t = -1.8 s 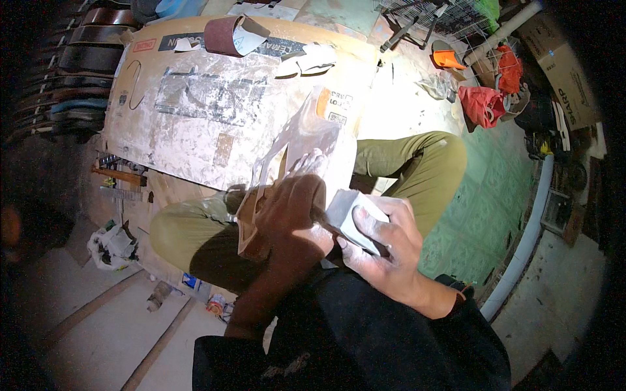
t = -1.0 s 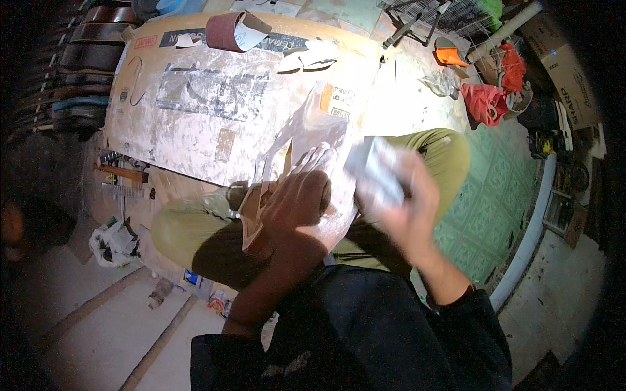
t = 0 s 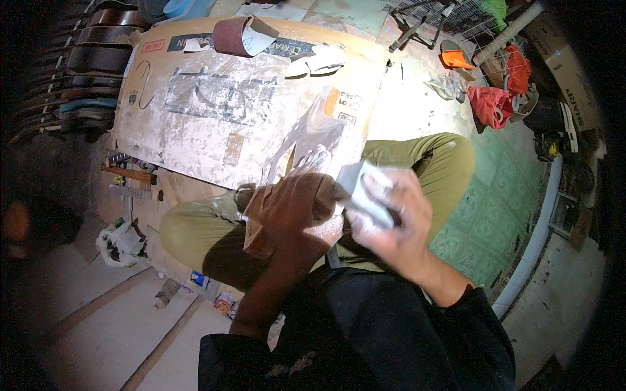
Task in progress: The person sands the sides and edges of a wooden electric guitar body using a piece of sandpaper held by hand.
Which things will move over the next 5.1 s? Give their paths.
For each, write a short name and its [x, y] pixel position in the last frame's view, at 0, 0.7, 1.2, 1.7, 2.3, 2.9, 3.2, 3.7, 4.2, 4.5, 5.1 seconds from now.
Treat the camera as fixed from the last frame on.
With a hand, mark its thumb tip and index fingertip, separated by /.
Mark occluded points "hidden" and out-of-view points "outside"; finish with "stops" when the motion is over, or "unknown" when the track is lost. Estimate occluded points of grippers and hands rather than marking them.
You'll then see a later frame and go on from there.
wooden electric guitar body: [305, 166] [298, 155] [268, 134] [262, 125] [247, 126] [260, 128] [266, 129] [267, 125] [260, 113] [253, 117] [273, 123]
gray sanding block: [362, 192] [349, 102] [343, 138] [340, 135] [335, 134] [333, 134] [333, 134] [334, 133] [336, 133] [334, 134] [281, 155]
small gray sandpaper piece: [371, 191] [351, 100] [345, 137] [342, 134] [337, 132] [335, 133] [335, 133] [336, 132] [338, 132] [336, 133] [286, 154]
left hand: [345, 195]/[330, 191] [312, 160]/[281, 141] [207, 117]/[219, 119] [212, 122]/[208, 106] [175, 129]/[186, 116] [194, 135]/[207, 119] [203, 135]/[213, 125] [213, 128]/[203, 117] [221, 112]/[201, 97] [204, 109]/[185, 97] [275, 166]/[241, 114]
right hand: [359, 193]/[374, 162] [346, 117]/[350, 98] [345, 144]/[345, 130] [339, 143]/[340, 127] [334, 140]/[336, 126] [333, 141]/[335, 126] [333, 141]/[334, 126] [335, 141]/[336, 126] [336, 139]/[337, 124] [334, 139]/[335, 125] [281, 145]/[285, 130]

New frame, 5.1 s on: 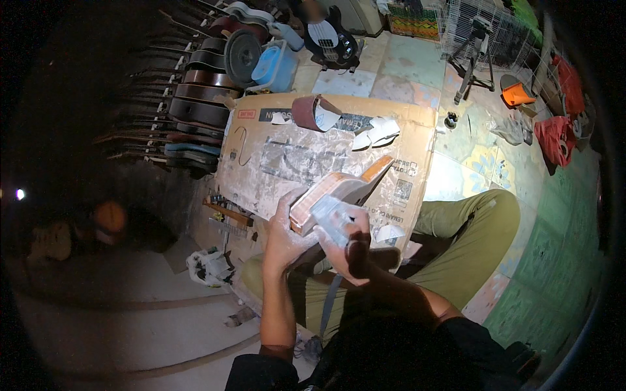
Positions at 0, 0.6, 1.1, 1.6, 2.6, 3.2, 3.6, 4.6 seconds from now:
wooden electric guitar body: [325, 195] [325, 199] [337, 217] [336, 225] [330, 227] [346, 236] [349, 235] [350, 227]
gray sanding block: [333, 219] [340, 210] [352, 228] [356, 244] [376, 228] [362, 259] [387, 227] [407, 215]
small gray sandpaper piece: [336, 218] [344, 209] [357, 227] [361, 242] [380, 226] [365, 257] [389, 225] [410, 214]
left hand: [325, 227]/[301, 188] [332, 227]/[307, 194] [353, 234]/[330, 208] [364, 245]/[348, 214] [365, 250]/[349, 214] [383, 267]/[369, 233] [387, 270]/[375, 232] [375, 262]/[375, 236]
right hand: [332, 212]/[337, 200] [346, 211]/[349, 200] [357, 232]/[355, 206] [363, 245]/[359, 218] [372, 241]/[376, 210] [378, 266]/[363, 237] [389, 244]/[388, 215] [399, 240]/[410, 214]

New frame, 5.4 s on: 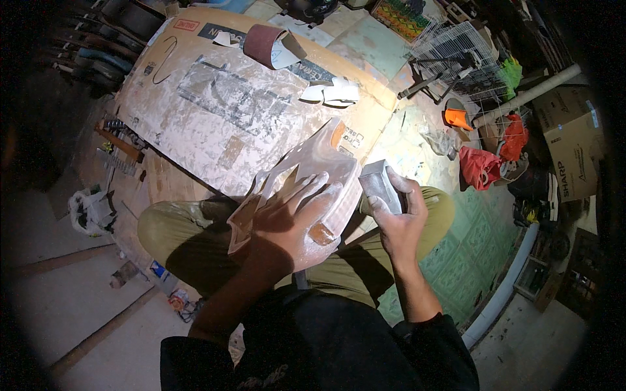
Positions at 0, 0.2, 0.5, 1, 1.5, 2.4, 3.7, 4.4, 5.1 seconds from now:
wooden electric guitar body: [305, 186] [304, 185] [306, 186] [302, 185] [301, 183] [267, 133] [272, 141] [287, 159] [303, 176]
gray sanding block: [379, 187] [369, 214] [376, 194] [361, 211] [339, 226] [336, 170] [332, 171] [340, 167] [339, 154]
small gray sandpaper piece: [382, 186] [374, 214] [380, 194] [368, 211] [346, 226] [338, 170] [334, 170] [342, 166] [341, 153]
left hand: [327, 237]/[328, 195] [328, 237]/[328, 194] [330, 238]/[329, 195] [328, 231]/[326, 181] [325, 230]/[322, 179] [210, 91]/[223, 100] [254, 144]/[224, 117] [269, 182]/[248, 150] [302, 199]/[295, 172]
right hand: [365, 212]/[379, 188] [361, 222]/[372, 200] [363, 212]/[377, 187] [354, 220]/[368, 195] [347, 214]/[362, 188] [333, 176]/[337, 165] [331, 177]/[335, 164] [339, 174]/[344, 161] [335, 162]/[345, 149]

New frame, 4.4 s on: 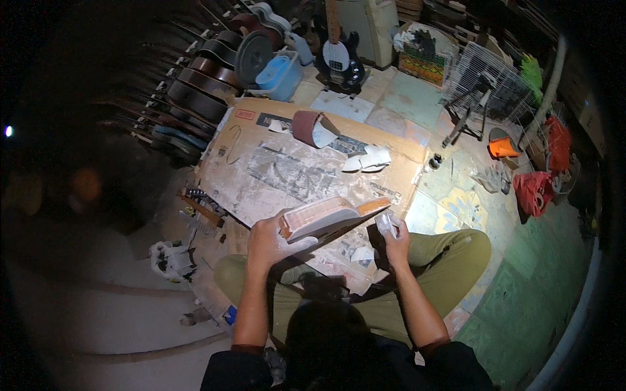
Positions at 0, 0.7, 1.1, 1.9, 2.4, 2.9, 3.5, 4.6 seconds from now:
wooden electric guitar body: [325, 221] [329, 231] [331, 235] [336, 243] [333, 248] [330, 233] [330, 209] [336, 210]
gray sanding block: [385, 225] [380, 213] [392, 213] [387, 214] [374, 218] [376, 223] [382, 212] [398, 204]
small gray sandpaper piece: [387, 224] [381, 212] [393, 212] [388, 213] [375, 217] [378, 222] [383, 211] [400, 203]
left hand: [311, 239]/[296, 216] [330, 248]/[322, 228] [329, 265]/[324, 252] [346, 287]/[343, 278] [350, 290]/[346, 286] [326, 254]/[323, 240] [312, 204]/[302, 187] [325, 215]/[313, 197]
right hand: [384, 231]/[389, 219] [377, 221]/[384, 208] [387, 216]/[394, 205] [385, 218]/[390, 205] [380, 222]/[380, 206] [378, 223]/[386, 211] [375, 212]/[388, 205] [393, 208]/[400, 199]

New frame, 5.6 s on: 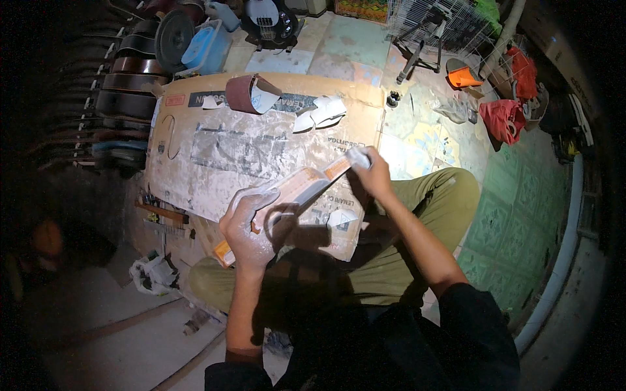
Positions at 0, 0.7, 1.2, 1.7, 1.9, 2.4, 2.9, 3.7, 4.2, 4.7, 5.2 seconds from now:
wooden electric guitar body: [291, 197] [285, 201] [300, 218] [302, 226] [305, 227] [294, 209] [292, 202] [289, 204] [292, 201] stops
gray sanding block: [358, 158] [333, 172] [317, 143] [314, 150] [309, 142] [324, 143] stops
small gray sandpaper piece: [359, 157] [334, 171] [320, 137] [316, 146] [311, 136] [375, 156] [344, 169] [353, 160] [354, 158] [353, 160] [346, 176]
left hand: [290, 209]/[268, 193] [279, 213]/[260, 198] [301, 239]/[285, 232] [316, 257]/[305, 248] [317, 255]/[306, 245] [292, 219]/[272, 207] [288, 214]/[268, 198] [296, 213]/[277, 199] [295, 210]/[280, 193] [291, 208]/[273, 193] [289, 209]/[273, 193]
right hand: [352, 162]/[356, 150] [332, 179]/[335, 162] [316, 139]/[322, 142] [317, 149]/[327, 142] [306, 144]/[314, 138] [366, 159]/[364, 155] [347, 185]/[345, 166] [355, 179]/[351, 166] [356, 173]/[353, 160] [358, 170]/[353, 160] [350, 182]/[346, 170]

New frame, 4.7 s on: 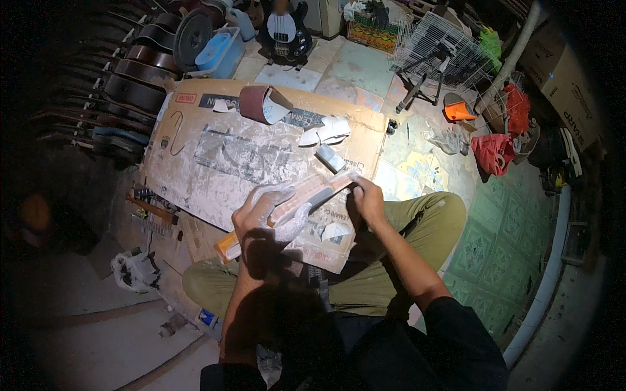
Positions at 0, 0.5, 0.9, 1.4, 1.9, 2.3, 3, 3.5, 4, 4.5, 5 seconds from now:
wooden electric guitar body: [301, 200] [299, 200] [294, 200] [295, 200] [296, 196] [293, 197] [297, 194] [292, 191] [291, 190] [292, 188] [292, 196]
small gray sandpaper piece: [352, 178] [345, 192] [346, 178] [350, 176] [351, 185] [340, 193] [352, 185] [340, 190] [331, 192] [331, 190] [350, 178]
left hand: [300, 210]/[287, 193] [299, 210]/[286, 193] [293, 207]/[280, 189] [294, 208]/[281, 190] [289, 202]/[277, 184] [284, 200]/[271, 184] [292, 197]/[275, 182] [285, 198]/[272, 180] [279, 191]/[263, 175] [279, 185]/[264, 170] [294, 201]/[278, 183]
right hand: [356, 188]/[353, 178] [348, 198]/[345, 186] [349, 189]/[346, 177] [352, 190]/[350, 179] [351, 195]/[348, 181] [344, 202]/[340, 189] [355, 196]/[351, 186] [346, 203]/[341, 189] [336, 206]/[333, 191] [337, 202]/[332, 189] [348, 194]/[347, 181]

